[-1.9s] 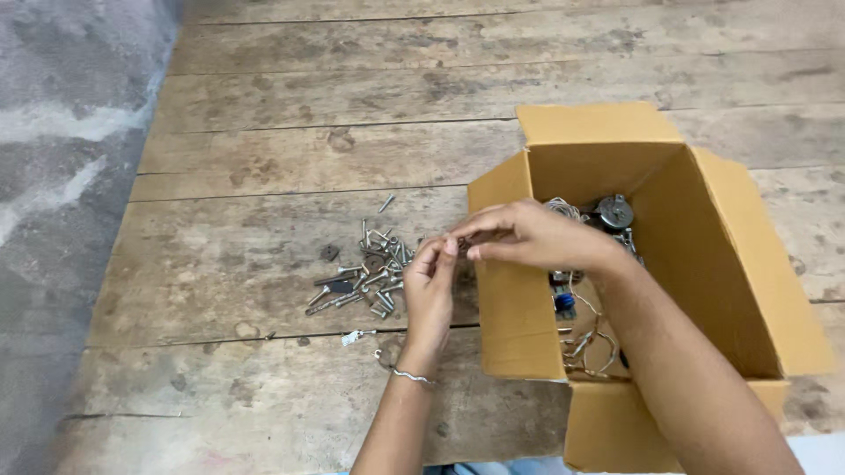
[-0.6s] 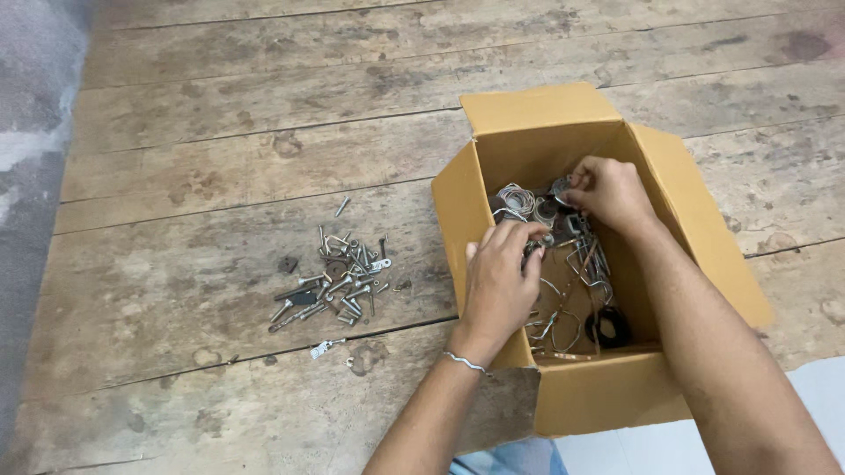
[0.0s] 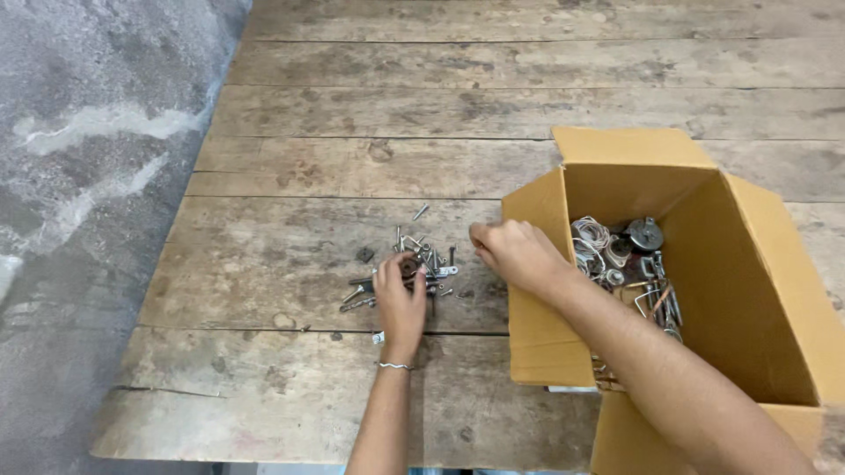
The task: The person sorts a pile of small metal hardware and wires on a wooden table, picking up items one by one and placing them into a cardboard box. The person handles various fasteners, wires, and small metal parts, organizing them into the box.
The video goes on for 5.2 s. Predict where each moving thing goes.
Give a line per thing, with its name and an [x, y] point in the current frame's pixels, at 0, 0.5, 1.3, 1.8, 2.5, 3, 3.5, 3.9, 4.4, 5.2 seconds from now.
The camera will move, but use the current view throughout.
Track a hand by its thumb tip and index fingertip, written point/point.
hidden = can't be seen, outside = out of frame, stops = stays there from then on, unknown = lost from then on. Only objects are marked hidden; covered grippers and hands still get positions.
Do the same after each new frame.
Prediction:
rusty round washer: [409, 268] [402, 266] [385, 272] [490, 241] [625, 265] [618, 271] [613, 283] stops
long dark metal rod: [362, 280] [362, 280] [362, 280] [362, 280] [362, 280] [362, 280] [362, 280] [362, 280] [371, 280] [336, 269]
left hand: [422, 267]/[407, 251] [414, 273]/[395, 262] [401, 271]/[390, 262] [481, 245]/[475, 233] [594, 260]/[606, 224] [595, 267]/[606, 233] [592, 261]/[596, 229] [488, 253]/[480, 229] [382, 279]/[364, 268] [356, 263]/[348, 267]
right hand: [480, 251]/[483, 244] [481, 282]/[470, 270] [486, 283]/[470, 272] [486, 269]/[478, 230] [626, 284]/[614, 267] [618, 288]/[618, 273] [606, 221]/[607, 210] [479, 236]/[481, 225] [457, 276]/[448, 266] [455, 282]/[444, 271]

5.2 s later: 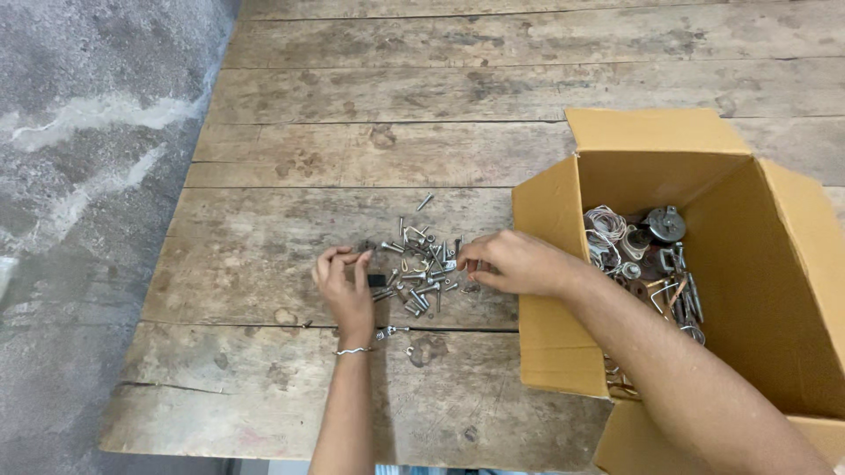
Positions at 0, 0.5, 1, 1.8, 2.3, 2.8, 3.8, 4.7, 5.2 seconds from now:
long dark metal rod: [349, 261] [488, 244] [679, 262] hidden hidden hidden hidden hidden hidden
silver bolt: [381, 278] [381, 278] [381, 278] [381, 278] [381, 278] [317, 251] [680, 249] hidden hidden
left hand: [369, 256]/[361, 259] [454, 236]/[472, 235] [619, 274]/[656, 252] [606, 273]/[639, 262] [392, 272]/[372, 253] [336, 249]/[319, 248] [640, 262]/[635, 230] [544, 253]/[534, 227] [390, 288]/[382, 273]
right hand: [472, 279]/[461, 267] [503, 266]/[512, 240] [681, 266]/[686, 262] [686, 186]/[711, 194] [502, 250]/[513, 233] [499, 256]/[506, 237] [679, 277]/[673, 235] [544, 233]/[547, 222] [479, 289]/[475, 269]

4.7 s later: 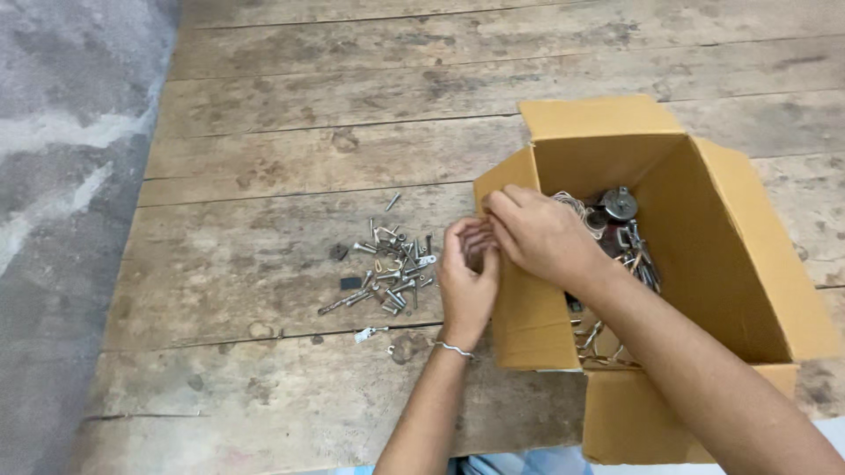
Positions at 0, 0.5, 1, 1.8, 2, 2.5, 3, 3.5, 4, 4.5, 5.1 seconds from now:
long rusty drill bit: [341, 302] [336, 303] [332, 305] [341, 299] [346, 293] [432, 248] [622, 191] [623, 241] hidden hidden hidden
left hand: [497, 242]/[484, 217] [350, 295]/[341, 281] [319, 316]/[309, 310] [347, 306]/[326, 298] [344, 299]/[330, 297] [445, 270]/[444, 262] [597, 262]/[592, 246] [594, 257]/[595, 247] [555, 273]/[550, 272] [304, 320]/[245, 306] [363, 323]/[313, 296]
right hand: [493, 222]/[495, 211] [438, 285]/[432, 266] [438, 288]/[429, 272] [443, 296]/[432, 278] [441, 297]/[431, 279] [445, 259]/[428, 228] [638, 153]/[631, 156] [635, 218]/[640, 208] [482, 233]/[479, 220] [457, 278]/[444, 256] [457, 284]/[440, 259]

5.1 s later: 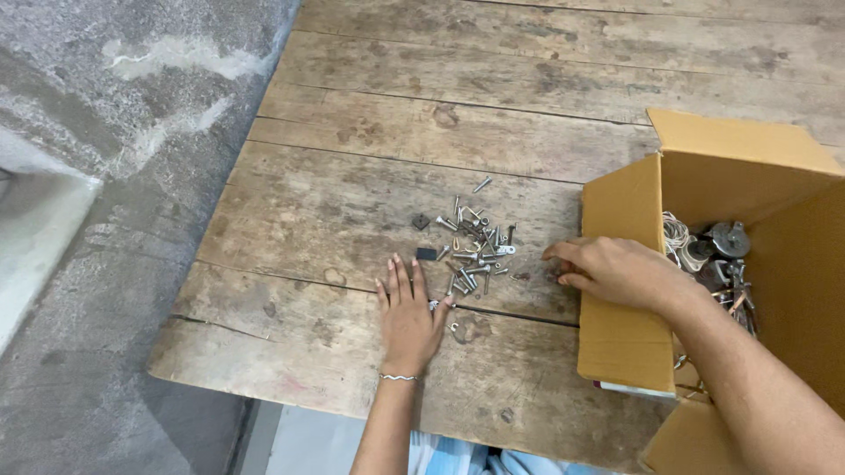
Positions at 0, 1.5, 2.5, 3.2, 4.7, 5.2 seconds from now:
left hand: [452, 296]/[411, 259] [445, 285]/[438, 282] [666, 244]/[663, 272] [662, 314]/[648, 316] [456, 261]/[439, 245] [448, 259]/[437, 249]
right hand: [564, 281]/[549, 254] [562, 281]/[551, 254] [699, 217]/[691, 211] [728, 347]/[699, 340] [556, 294]/[540, 270] [557, 296]/[538, 272]

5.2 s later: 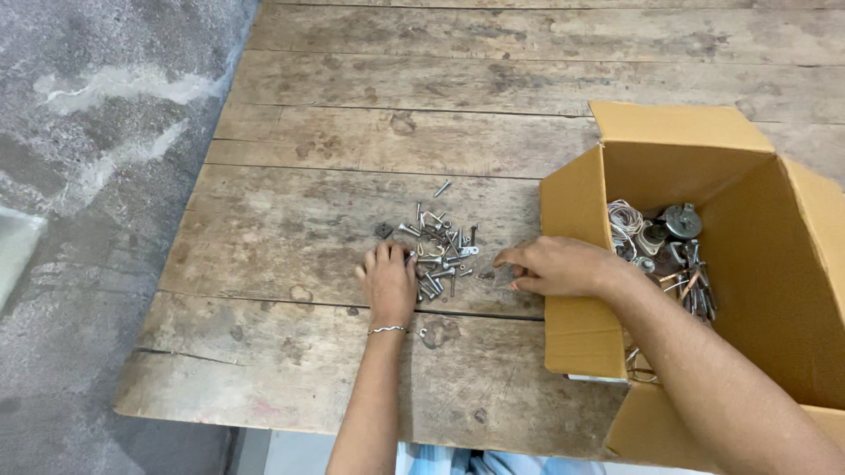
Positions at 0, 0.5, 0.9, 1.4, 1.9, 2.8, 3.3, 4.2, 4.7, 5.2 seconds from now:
silver socket-head bolt: [409, 259] [487, 236] [602, 259] [679, 283] [667, 309] hidden hidden hidden hidden hidden
small silver screw: hidden hidden hidden hidden hidden hidden hidden [458, 250] [558, 222] [677, 261]
left hand: [413, 258]/[402, 249] [493, 244]/[472, 217] [594, 258]/[583, 217] [662, 281]/[670, 214] [611, 277]/[641, 246] [476, 265]/[467, 247] [441, 270]/[436, 257] [463, 251]/[457, 251] [549, 222]/[556, 228] [654, 263]/[671, 217]
right hand: [518, 285]/[499, 263] [517, 272]/[499, 212] [613, 270]/[607, 245] [692, 295]/[681, 277] [685, 334]/[678, 321] [522, 259]/[514, 240] [518, 287]/[498, 263] [503, 276]/[484, 230] [570, 211]/[565, 197] [687, 267]/[685, 258]

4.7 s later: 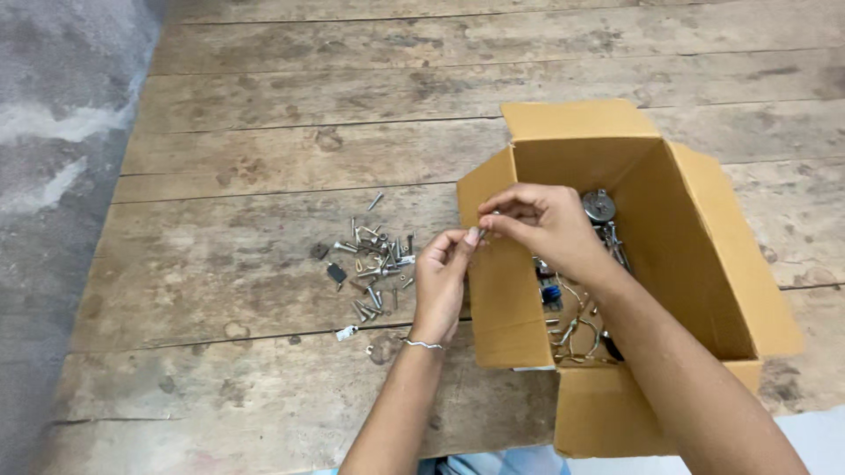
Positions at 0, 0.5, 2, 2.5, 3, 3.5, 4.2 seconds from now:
flat black rectangular piece: [337, 273] [337, 273] [337, 273] [327, 266] [318, 271] [421, 251] [601, 244]
small silver screw: [482, 232] [599, 254] hidden hidden hidden hidden hidden
left hand: [474, 232]/[483, 237] [575, 262]/[585, 216] [531, 255]/[514, 207] [341, 265]/[317, 259] [330, 263]/[320, 266] [403, 246]/[414, 251] [605, 250]/[595, 259]
right hand: [490, 221]/[484, 207] [609, 259]/[607, 250] [536, 215]/[534, 201] [432, 287]/[421, 274] [437, 292]/[419, 279] [431, 259]/[434, 245] [612, 247]/[599, 245]

